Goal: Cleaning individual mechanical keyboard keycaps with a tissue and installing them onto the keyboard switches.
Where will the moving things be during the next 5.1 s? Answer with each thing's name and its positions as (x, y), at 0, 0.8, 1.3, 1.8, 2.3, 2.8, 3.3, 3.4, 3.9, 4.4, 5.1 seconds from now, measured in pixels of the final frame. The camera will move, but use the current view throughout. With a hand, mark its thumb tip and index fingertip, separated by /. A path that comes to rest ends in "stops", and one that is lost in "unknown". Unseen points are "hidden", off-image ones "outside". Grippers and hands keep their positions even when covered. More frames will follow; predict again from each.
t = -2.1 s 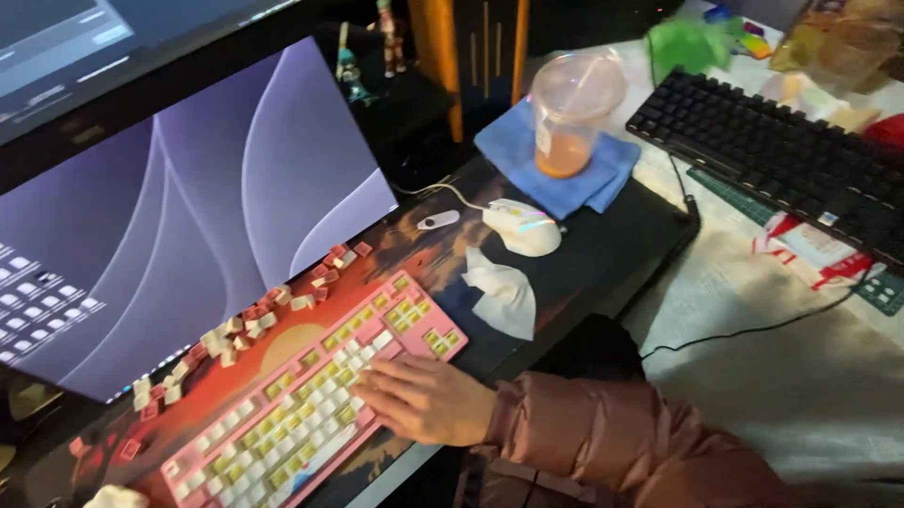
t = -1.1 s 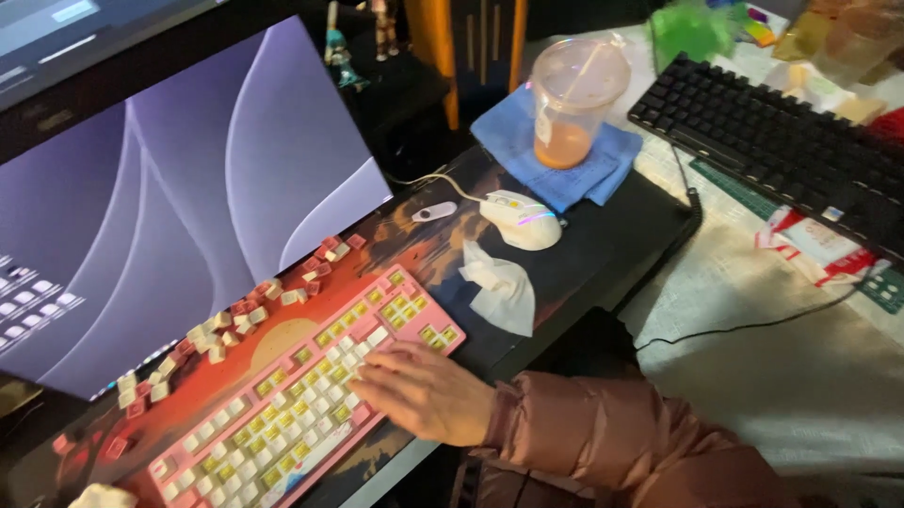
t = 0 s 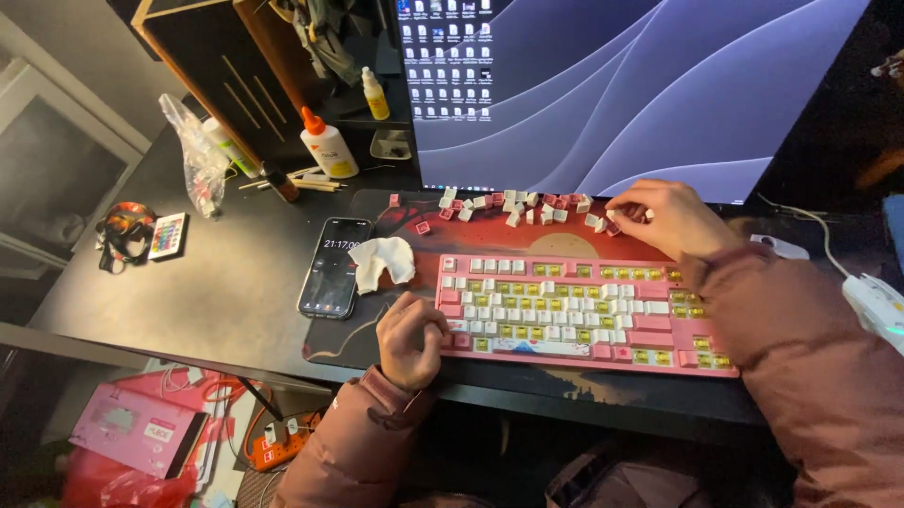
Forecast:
thin white wet wipe: (799, 368) (799, 368) (799, 368) (793, 367) (796, 361) (608, 399) (608, 411) (606, 411) (613, 422) stops
white keycap: (612, 214) (583, 354) (573, 351) (575, 353) (580, 358) (595, 380) hidden hidden hidden hidden hidden
left hand: (432, 319)/(444, 334) (581, 362)/(589, 328) (576, 369)/(570, 343) (579, 369)/(568, 348) (581, 375)/(572, 350) (598, 395)/(589, 367) (594, 390)/(591, 375) (592, 392)/(591, 380) (599, 407)/(593, 399) (603, 408)/(594, 401) (603, 414)/(600, 404)
right hand: (614, 217)/(612, 206) (595, 357)/(591, 313) (802, 333)/(813, 307) (811, 332)/(822, 326) (809, 334)/(812, 336) (627, 388)/(619, 385) (614, 396)/(614, 378) (613, 394)/(609, 378) (615, 400)/(618, 407) (615, 407)/(621, 413) (616, 404)/(624, 413)

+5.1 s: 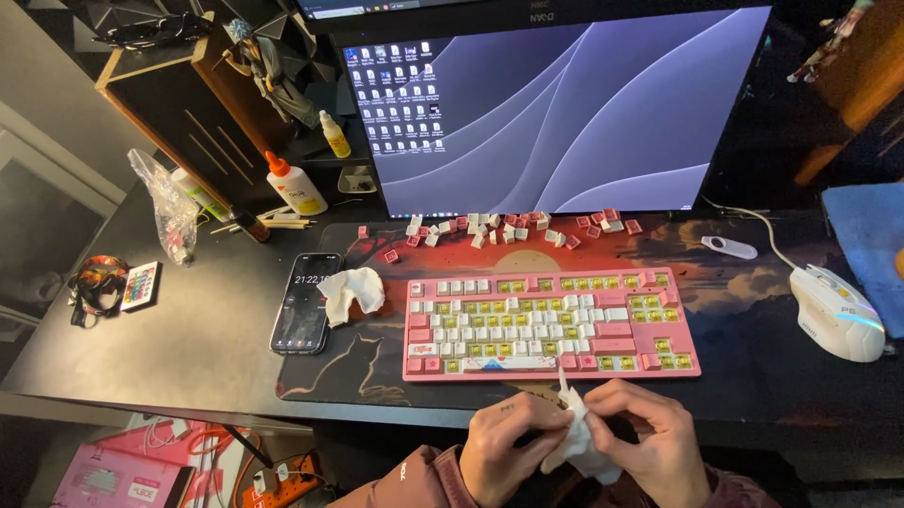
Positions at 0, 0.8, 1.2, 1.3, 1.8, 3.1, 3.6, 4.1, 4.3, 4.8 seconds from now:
thin white wet wipe: (579, 436) (770, 353) stops
crumpled white tissue: (352, 292) (352, 292) (352, 292) (347, 287) (400, 280) (415, 291) (368, 279) (357, 318) stops
white keycap: hidden (456, 340) (440, 333) (434, 328) (425, 317) (424, 333) (334, 298) (389, 306) (400, 311) (448, 314)
left hand: (567, 429)/(564, 419) (462, 355)/(451, 334) (452, 344)/(435, 323) (446, 339)/(430, 319) (436, 324)/(418, 309) (429, 337)/(420, 326) (350, 303)/(329, 286) (402, 314)/(383, 298) (414, 319)/(395, 309) (397, 323)/(419, 322)
right hand: (582, 418)/(591, 425) (583, 314)/(581, 298) (374, 314)/(372, 274) (378, 301)/(378, 285) (433, 303)/(433, 312) (423, 332)/(424, 328) (357, 323)/(361, 317) (412, 297)/(388, 289) (414, 316)/(394, 310) (459, 333)/(451, 319)

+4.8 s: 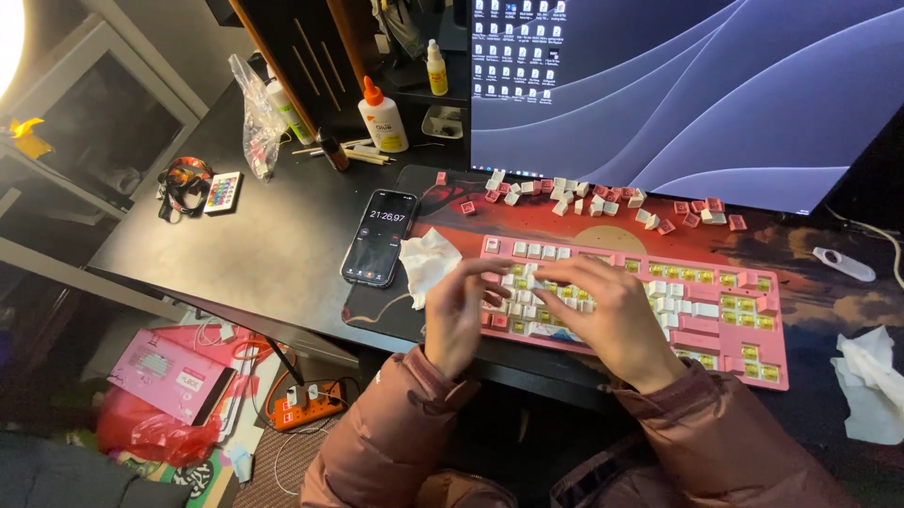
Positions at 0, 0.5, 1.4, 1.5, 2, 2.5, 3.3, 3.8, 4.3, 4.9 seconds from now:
left hand: (477, 275)/(502, 278) (440, 263)/(455, 253) (516, 319)/(530, 318) (517, 314)/(529, 318) (524, 310)/(531, 317) (525, 322)/(535, 318) (513, 318)/(522, 322) (517, 321)/(521, 319) (527, 337)/(552, 311) (532, 343)/(561, 313)
right hand: (541, 297)/(535, 282) (552, 325)/(548, 318) (549, 319)/(550, 315) (547, 318)/(547, 313) (540, 321)/(539, 308) (545, 321)/(539, 302) (559, 331)/(555, 323) (560, 351)/(552, 320) (572, 224)/(571, 215) (557, 218)/(558, 207)

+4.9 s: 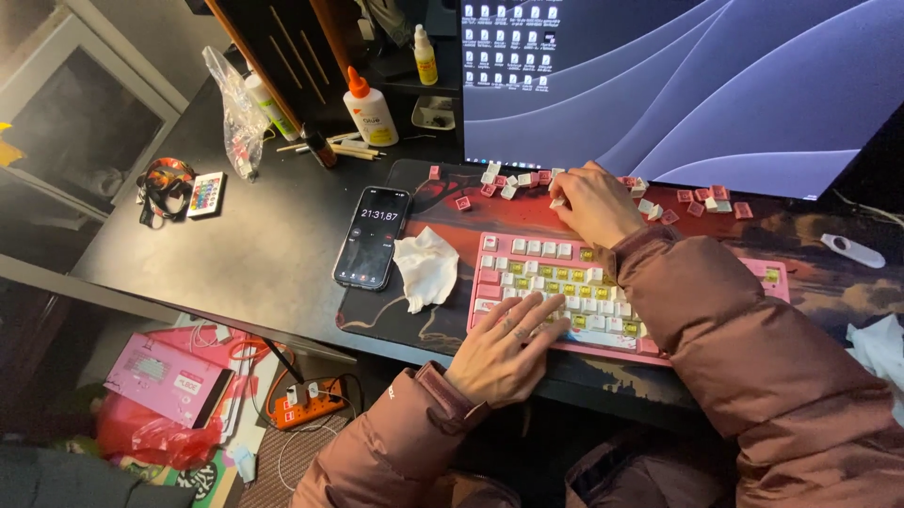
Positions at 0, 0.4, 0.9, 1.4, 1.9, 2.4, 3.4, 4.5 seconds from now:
thin white wet wipe: (881, 356) (881, 356) (881, 356) (881, 356) (865, 390) (639, 391) (626, 405) (626, 415)
white keycap: (557, 202) (574, 343) (610, 390) (607, 381) (603, 379) (606, 384) (604, 397) hidden
left hand: (539, 347)/(569, 316) (546, 354)/(563, 325) (601, 396)/(626, 380) (597, 385)/(622, 372) (593, 383)/(619, 370) (598, 392)/(614, 373) (602, 409)/(610, 386) (599, 406)/(608, 382)
right hand: (558, 210)/(559, 199) (581, 360)/(587, 327) (843, 340)/(852, 315) (840, 337)/(848, 343) (865, 335)/(875, 330) (633, 407)/(634, 390) (620, 424)/(614, 395) (631, 430)/(618, 402)

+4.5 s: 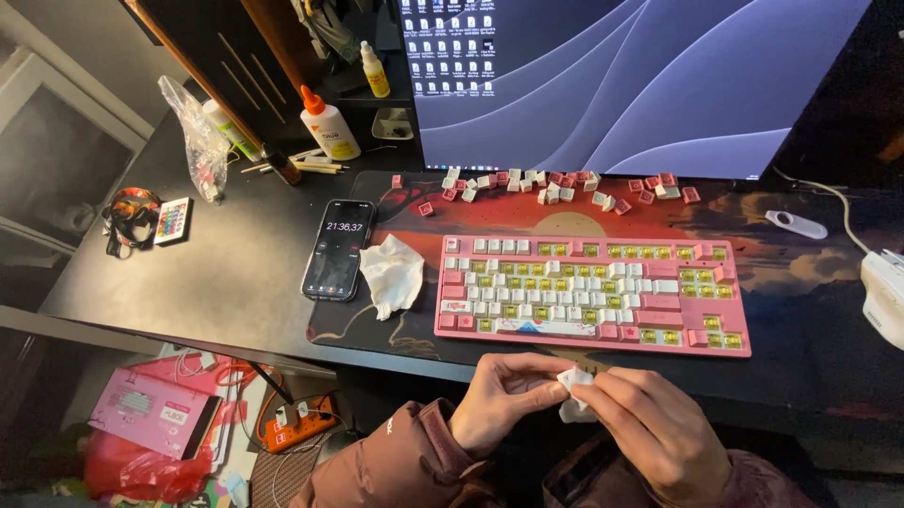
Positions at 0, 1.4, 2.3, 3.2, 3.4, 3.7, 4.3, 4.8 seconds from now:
thin white wet wipe: (576, 392) (816, 336) stops
crumpled white tissue: (391, 272) (388, 265) (450, 261) (417, 269) (404, 285) (407, 293) (381, 287) (381, 287)
white keycap: hidden (448, 313) (445, 305) (340, 258) (354, 252) (395, 256) (466, 304) (578, 272)
left hand: (564, 390)/(573, 367) (450, 326)/(457, 296) (447, 312)/(443, 294) (345, 270)/(337, 250) (357, 266)/(351, 247) (393, 268)/(392, 252) (460, 307)/(465, 300) (416, 278)/(436, 300)
right hand: (589, 409)/(576, 383) (399, 286)/(416, 291) (448, 299)/(450, 290) (425, 277)/(428, 278) (403, 303)/(413, 303) (422, 299)/(414, 290) (473, 315)/(465, 300) (582, 285)/(579, 271)

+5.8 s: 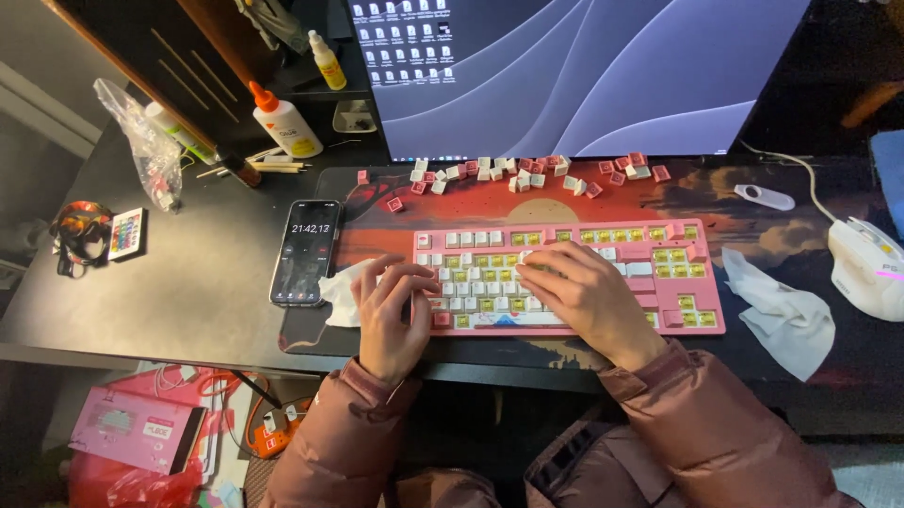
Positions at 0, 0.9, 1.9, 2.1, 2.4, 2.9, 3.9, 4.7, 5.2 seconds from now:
thin white wet wipe: (784, 317) (784, 317) (784, 317) (784, 317) (784, 317) (784, 317) (731, 282) (524, 397) (526, 386)
white keycap: hidden hidden (507, 191) (503, 191) (500, 275) (538, 358) (529, 354) (519, 377) hidden
left hand: (416, 295)/(437, 296) (421, 294)/(440, 298) (454, 295)/(474, 290) (463, 297)/(482, 291) (495, 315)/(487, 264) (527, 362)/(542, 339) (520, 353)/(555, 340) (525, 375)/(547, 360) (523, 372)/(536, 358)
right hand: (524, 282)/(521, 277) (527, 221)/(525, 212) (524, 210)/(518, 192) (510, 201)/(502, 184) (503, 290)/(496, 272) (532, 379)/(538, 345) (751, 295)/(756, 289) (540, 385)/(544, 381) (540, 373)/(550, 377)

